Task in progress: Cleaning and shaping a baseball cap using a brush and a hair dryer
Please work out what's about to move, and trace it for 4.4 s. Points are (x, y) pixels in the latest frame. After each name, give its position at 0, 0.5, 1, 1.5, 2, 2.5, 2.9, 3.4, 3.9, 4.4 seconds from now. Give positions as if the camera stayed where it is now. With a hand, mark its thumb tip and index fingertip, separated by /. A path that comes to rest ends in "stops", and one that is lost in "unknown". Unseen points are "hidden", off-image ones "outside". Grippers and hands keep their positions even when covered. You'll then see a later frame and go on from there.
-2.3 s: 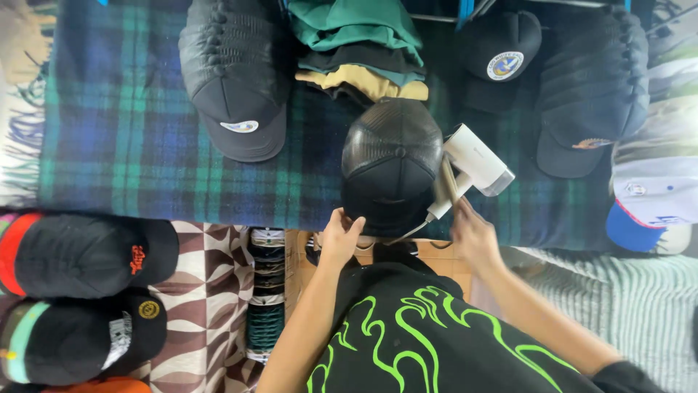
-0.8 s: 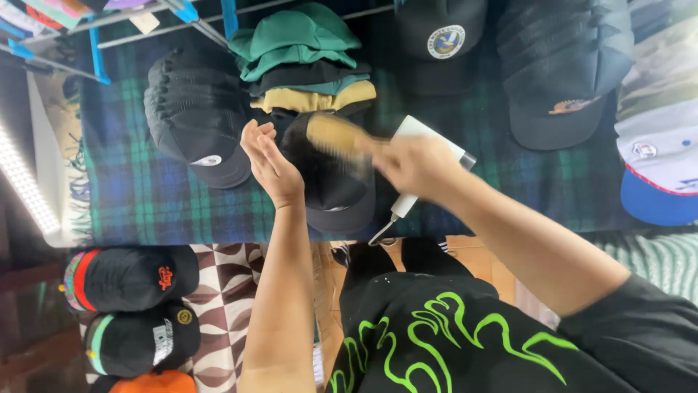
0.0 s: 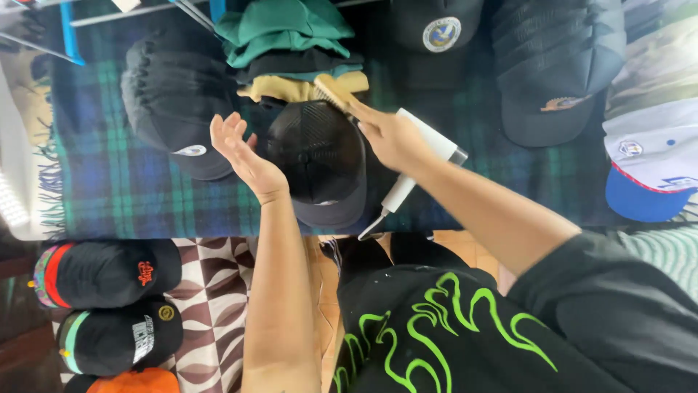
black mesh-back cap with eagle emblem: (317, 162) (333, 158) (336, 157) (332, 167) (329, 175) (324, 166) (341, 162) (337, 175) (330, 186) (335, 192)
wooden brush: (340, 98) (342, 99) (396, 214) (327, 151) (291, 114) (340, 109) (371, 123) (344, 271) (374, 184) (402, 193)
left hand: (225, 142)/(217, 118) (263, 116)/(269, 100) (270, 113)/(277, 105) (250, 125)/(272, 115) (233, 137)/(230, 121) (244, 132)/(250, 115) (315, 122)/(307, 106) (331, 134)/(324, 107) (340, 166)/(347, 138) (343, 161)/(348, 135)
right hand: (360, 131)/(352, 118) (363, 122)/(352, 105) (428, 234)/(414, 214) (370, 164)/(348, 155) (329, 119)/(303, 121) (370, 144)/(363, 118) (384, 164)/(385, 137) (361, 294)/(354, 272) (358, 217)/(379, 194) (383, 219)/(409, 203)

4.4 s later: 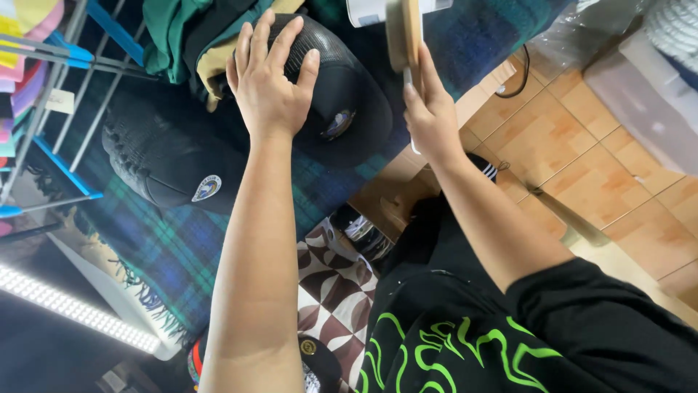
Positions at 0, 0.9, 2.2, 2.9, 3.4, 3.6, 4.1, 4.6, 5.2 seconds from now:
black mesh-back cap with eagle emblem: (333, 93) (329, 88) (320, 72) (324, 80) (325, 86) (325, 84) (326, 83) (325, 82) (317, 86)
wooden brush: (406, 38) (338, 215) (302, 124) (340, 156) (335, 170) (330, 163) (315, 158) (334, 153) (379, 172)
left hand: (314, 52)/(299, 22) (260, 53)/(279, 30) (219, 21)/(273, 9) (276, 39)/(288, 20) (292, 45)/(286, 17) (293, 44)/(286, 15) (295, 45)/(285, 16) (295, 44)/(284, 16) (293, 47)/(280, 20)
right hand: (408, 86)/(422, 44) (367, 242)/(347, 223) (345, 145)/(318, 117) (384, 162)/(341, 156) (372, 181)/(342, 175) (361, 172)/(323, 167) (348, 160)/(321, 150) (374, 162)/(340, 146) (396, 198)/(397, 163)

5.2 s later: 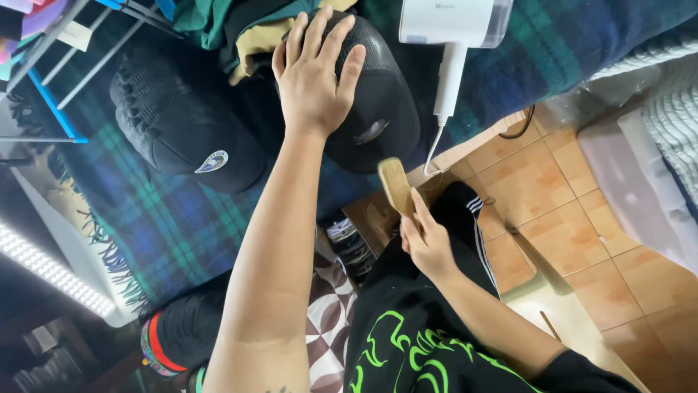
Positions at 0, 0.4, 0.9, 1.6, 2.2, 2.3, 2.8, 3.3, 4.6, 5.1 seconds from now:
black mesh-back cap with eagle emblem: (369, 96) (368, 98) (371, 99) (370, 101) (368, 97) (368, 97) (365, 99) (355, 88) (364, 91) (375, 98)
wooden brush: (398, 189) (416, 114) (416, 95) (442, 110) (392, 165) (347, 171) (482, 115) (383, 93) (325, 130) (354, 160)
left hand: (359, 55)/(351, 24) (358, 56)/(351, 25) (358, 58)/(352, 26) (357, 57)/(351, 26) (352, 56)/(349, 27) (353, 54)/(349, 26) (345, 50)/(344, 23) (308, 42)/(334, 19) (257, 24)/(323, 9) (351, 60)/(343, 28)
right hand: (409, 217)/(417, 184) (417, 153)/(434, 120) (422, 122)/(431, 98) (447, 148)/(459, 120) (418, 185)/(406, 163) (370, 184)/(349, 165) (491, 155)/(500, 127) (394, 146)/(387, 129) (349, 171)/(335, 150) (387, 172)/(363, 171)

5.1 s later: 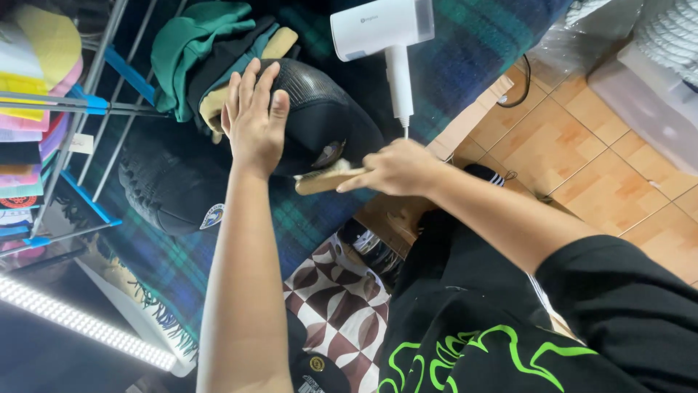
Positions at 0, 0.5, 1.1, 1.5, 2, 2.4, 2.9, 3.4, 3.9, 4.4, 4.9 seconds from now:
black mesh-back cap with eagle emblem: (318, 120) (316, 118) (319, 124) (319, 123) (320, 124) (319, 125) (321, 122) (312, 123) (315, 122) (311, 119) (299, 133)
wooden brush: (329, 178) (346, 160) (378, 174) (373, 121) (379, 110) (368, 207) (333, 193) (357, 130) (361, 151) (319, 180) (273, 57)
left hand: (281, 95)/(275, 66) (278, 94)/(276, 66) (280, 95)/(277, 68) (280, 95)/(276, 68) (281, 97)/(276, 71) (283, 98)/(278, 70) (282, 101)/(277, 72) (278, 99)/(274, 70) (275, 101)/(274, 72) (237, 105)/(252, 69) (214, 111)/(187, 78)
right hand: (365, 180)/(340, 186) (353, 200)/(359, 169) (390, 204)/(395, 176) (387, 154)/(387, 125) (397, 141)/(397, 111) (397, 235)/(384, 210) (369, 202)/(347, 194) (382, 166)/(378, 132) (371, 192)/(379, 159) (349, 218)/(342, 184) (311, 75)/(295, 49)

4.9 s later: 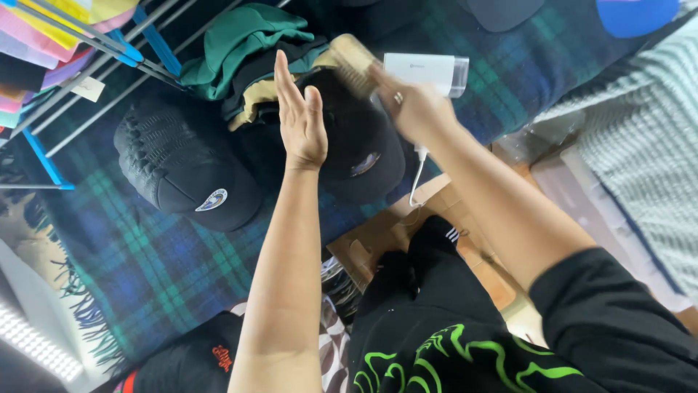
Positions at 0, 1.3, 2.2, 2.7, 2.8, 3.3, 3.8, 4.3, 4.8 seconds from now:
black mesh-back cap with eagle emblem: (351, 136) (356, 127) (345, 153) (340, 128) (339, 115) (361, 111) (351, 140) (358, 189) (459, 152)
wooden brush: (358, 66) (503, 79) (481, 63) stops
left hand: (308, 91)/(280, 57) (335, 91)/(319, 74) (322, 189)/(319, 181) (297, 175)/(286, 161) (307, 170)/(279, 154) (262, 132)/(236, 104) (222, 88)/(292, 94) (209, 101)/(298, 84) (428, 116)/(442, 90)
right hand: (383, 91)/(373, 67) (508, 90)/(499, 97) (426, 133)/(404, 128) (412, 133)/(407, 116) (396, 141)/(393, 101) (419, 141)/(425, 96) (403, 162)/(403, 111) (415, 177)/(408, 134) (515, 127)/(510, 91)

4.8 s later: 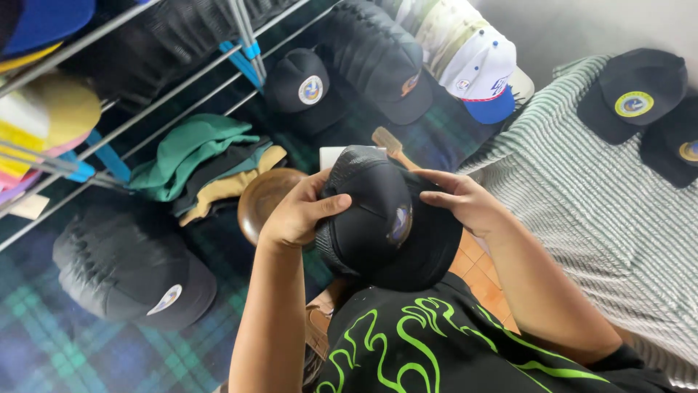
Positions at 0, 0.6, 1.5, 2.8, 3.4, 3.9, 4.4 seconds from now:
black mesh-back cap with eagle emblem: (384, 218) (581, 77) (638, 76) (518, 133) (472, 123) (438, 100) (408, 76)
left hand: (354, 200)/(361, 180) (517, 78)/(523, 70) (558, 58)/(562, 54) (435, 131)/(440, 124) (455, 160)/(438, 160) (415, 135)/(394, 128) (398, 108)/(366, 113)
right hand: (417, 197)/(410, 172) (571, 109)/(569, 104) (655, 148)/(615, 128) (542, 201)/(527, 170) (489, 163)/(487, 149) (452, 139)/(449, 132) (426, 102)/(432, 97)

